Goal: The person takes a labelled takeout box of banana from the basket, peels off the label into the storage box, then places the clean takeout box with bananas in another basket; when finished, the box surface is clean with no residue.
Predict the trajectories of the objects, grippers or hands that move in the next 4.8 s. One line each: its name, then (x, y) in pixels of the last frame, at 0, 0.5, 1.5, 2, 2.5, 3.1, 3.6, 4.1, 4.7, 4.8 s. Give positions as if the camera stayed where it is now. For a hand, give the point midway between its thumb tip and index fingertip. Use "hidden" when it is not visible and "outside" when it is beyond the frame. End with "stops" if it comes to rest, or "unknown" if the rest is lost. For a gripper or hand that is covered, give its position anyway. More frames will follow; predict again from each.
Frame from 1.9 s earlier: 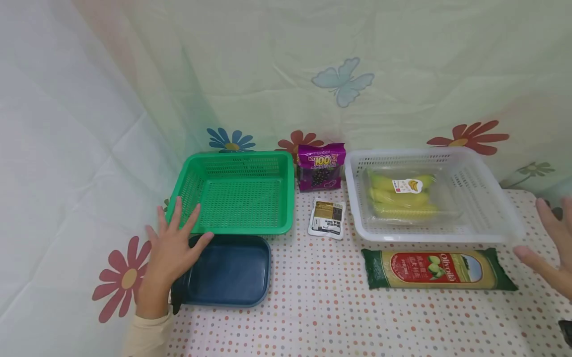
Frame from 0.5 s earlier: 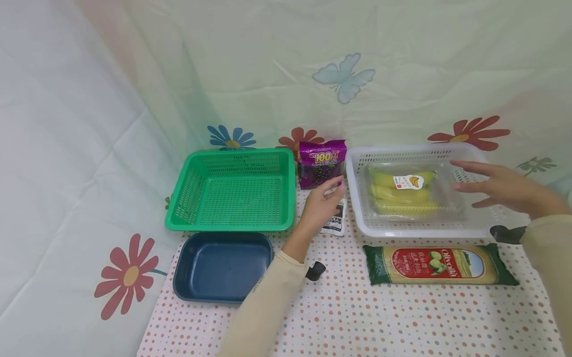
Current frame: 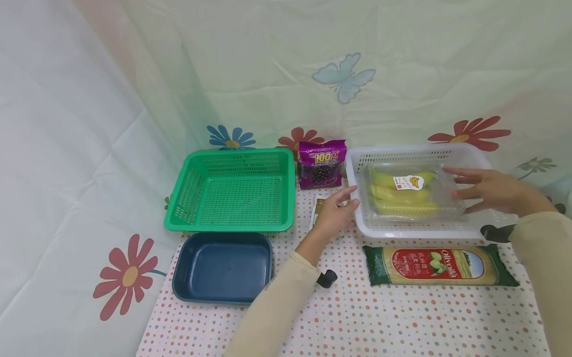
clear plastic box of bananas: (412, 191) (412, 191) (419, 185) (426, 181) (434, 185) (438, 203) (435, 221) (415, 227) (372, 234) (367, 236)
white banana label sticker: (409, 182) (409, 183) (417, 175) (424, 171) (430, 173) (431, 191) (429, 205) (407, 213) (366, 220) (361, 222)
left hand: (371, 192) (372, 193) (372, 193) (372, 194) (373, 194) (373, 194) (367, 194) (357, 196) (325, 207) (321, 208)
right hand: (459, 183) (457, 183) (468, 177) (478, 171) (489, 173) (497, 191) (496, 206) (473, 213) (432, 218) (427, 220)

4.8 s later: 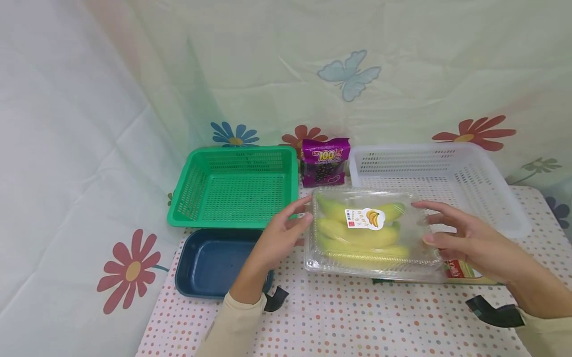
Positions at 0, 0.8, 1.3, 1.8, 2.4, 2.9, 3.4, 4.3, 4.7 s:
clear plastic box of bananas: (371, 233) (329, 263) (329, 270) (331, 278) (332, 272) stops
white banana label sticker: (365, 219) (324, 254) (322, 262) (326, 270) (328, 264) stops
left hand: (324, 206) (290, 244) (293, 250) (297, 257) (301, 252) (300, 250) (307, 246) (326, 256) (326, 256)
right hand: (431, 219) (390, 250) (388, 259) (389, 268) (385, 263) (385, 260) (381, 247) (330, 256) (330, 259)

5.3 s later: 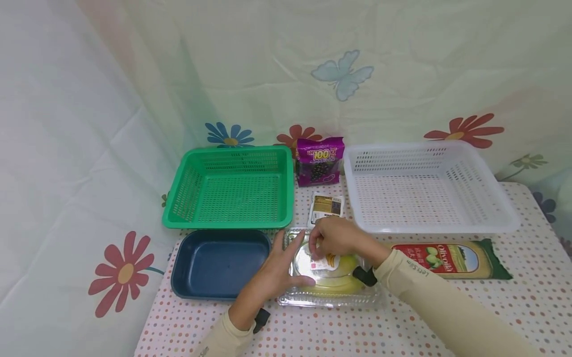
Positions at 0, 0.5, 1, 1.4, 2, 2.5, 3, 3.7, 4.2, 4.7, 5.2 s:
white banana label sticker: (324, 262) (325, 262) (326, 263) (328, 262) (329, 261) (330, 260) (330, 257) (327, 249) (315, 241) (282, 236) (248, 244)
right hand: (327, 256) (327, 256) (330, 258) (331, 257) (333, 256) (334, 255) (334, 252) (334, 246) (319, 240) (287, 232) (257, 239)

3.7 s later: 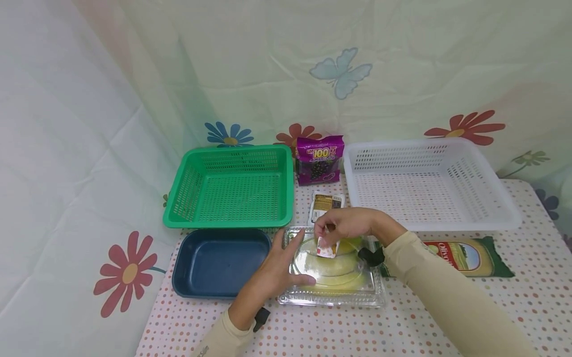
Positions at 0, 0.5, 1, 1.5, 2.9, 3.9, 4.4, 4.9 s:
white banana label sticker: (327, 248) (315, 240) (281, 235) (248, 244) (202, 259) (202, 270) stops
left hand: (322, 252) (307, 246) (243, 231) (195, 230) (195, 244) stops
right hand: (334, 245) (319, 238) (287, 232) (256, 238) (212, 257) (214, 263) stops

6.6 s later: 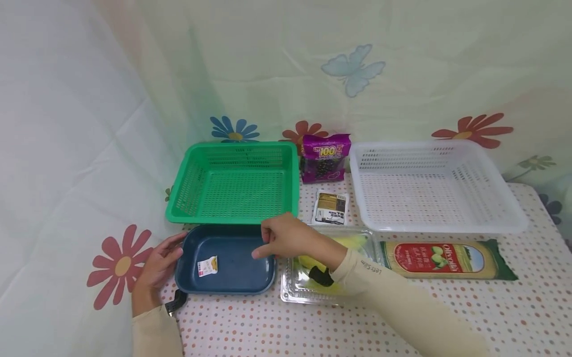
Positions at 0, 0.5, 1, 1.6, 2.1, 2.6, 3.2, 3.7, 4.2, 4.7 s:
clear plastic box of bananas: (333, 265) (333, 265) (333, 265) (333, 265) (335, 265) (336, 266) (336, 274) (303, 227) (260, 188) (247, 181)
left hand: (198, 241) (188, 235) (253, 232) (312, 256) (314, 257) (313, 256) (308, 259) (273, 216) (232, 175) (222, 169)
right hand: (274, 252) (330, 237) (370, 237) (381, 254) (379, 261) (381, 261) (390, 262) (357, 217) (310, 175) (290, 167)

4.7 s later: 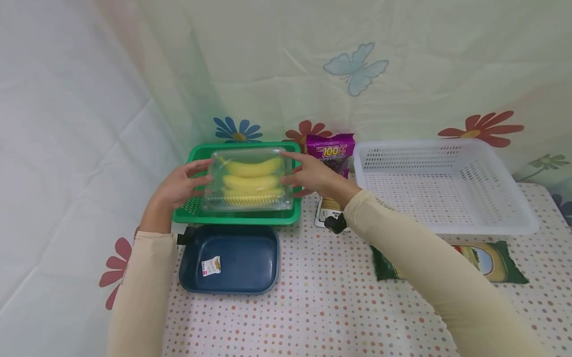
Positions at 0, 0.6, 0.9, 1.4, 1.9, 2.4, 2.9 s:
clear plastic box of bananas: (249, 180) (243, 181) (240, 182) (237, 186) stops
right hand: (293, 166) (284, 169) (280, 173) (277, 178) stops

